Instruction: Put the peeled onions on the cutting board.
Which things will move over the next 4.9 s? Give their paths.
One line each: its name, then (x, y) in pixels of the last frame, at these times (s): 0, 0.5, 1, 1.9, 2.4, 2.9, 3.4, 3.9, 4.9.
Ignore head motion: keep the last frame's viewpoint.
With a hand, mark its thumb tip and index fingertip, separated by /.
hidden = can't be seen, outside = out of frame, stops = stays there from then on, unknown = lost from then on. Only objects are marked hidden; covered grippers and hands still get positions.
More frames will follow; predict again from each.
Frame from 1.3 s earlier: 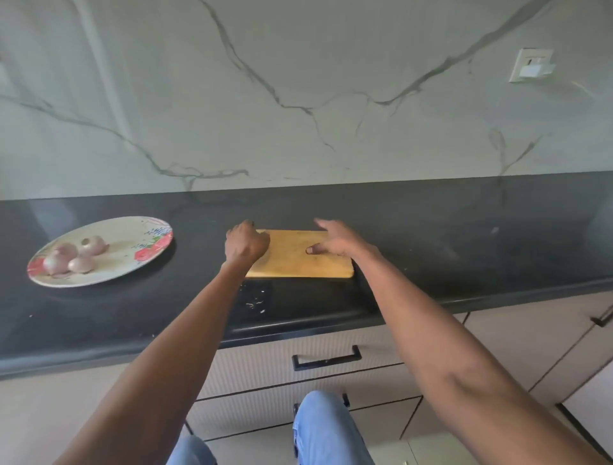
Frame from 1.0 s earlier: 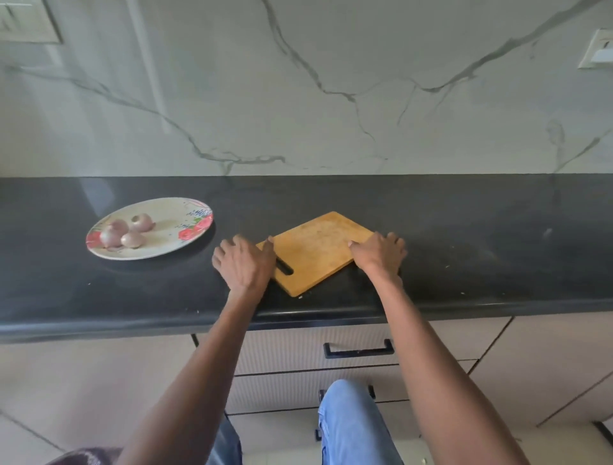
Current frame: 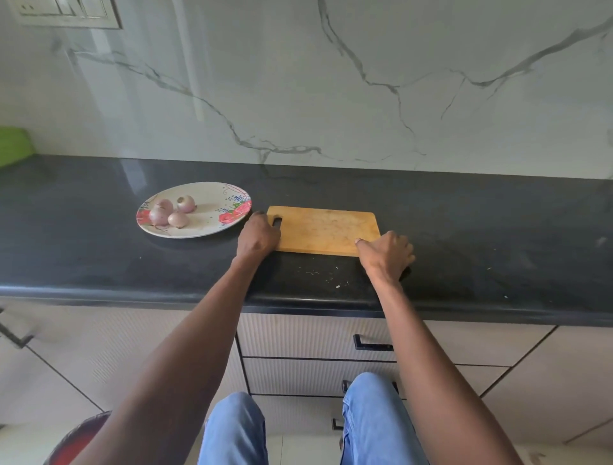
peeled onion: (159, 216) (159, 216) (157, 214) (253, 195) (313, 212) stops
peeled onion: (177, 220) (177, 220) (177, 218) (301, 202) (334, 211) stops
peeled onion: (165, 206) (165, 206) (165, 206) (165, 206) (165, 206) (165, 206) (165, 206) (165, 206) (206, 202)
peeled onion: (186, 203) (186, 203) (186, 203) (186, 203) (186, 203) (186, 203) (186, 203) (186, 203) (260, 202)
left hand: (279, 218)/(268, 225) (247, 215)/(253, 214) (147, 216)/(148, 218) (261, 199)/(252, 186) (314, 223)/(317, 212) (314, 219)/(311, 200) (318, 219)/(306, 192) (156, 203)/(143, 191) (213, 205)/(204, 191)
right hand: (362, 240)/(383, 243) (330, 218)/(332, 215) (181, 215)/(187, 211) (298, 201)/(297, 194) (329, 219)/(328, 214) (329, 217)/(329, 211) (335, 212)/(340, 199) (225, 201)/(219, 190) (253, 207)/(254, 191)

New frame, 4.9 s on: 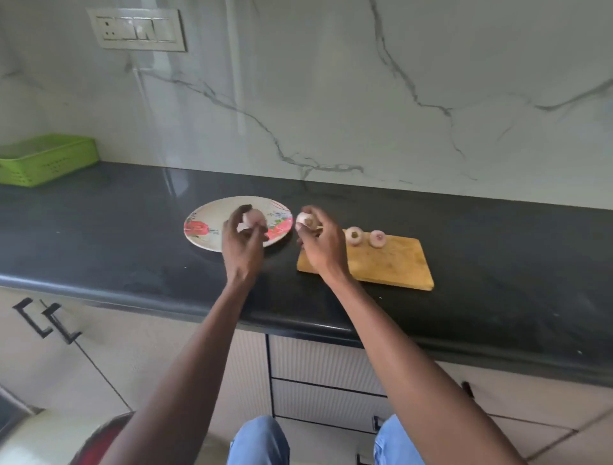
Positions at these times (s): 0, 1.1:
peeled onion: (254, 220) (353, 248)
peeled onion: (306, 222) (383, 252)
left hand: (260, 223)/(253, 208) (357, 260)/(354, 236)
right hand: (299, 227)/(301, 211) (377, 259)/(384, 235)

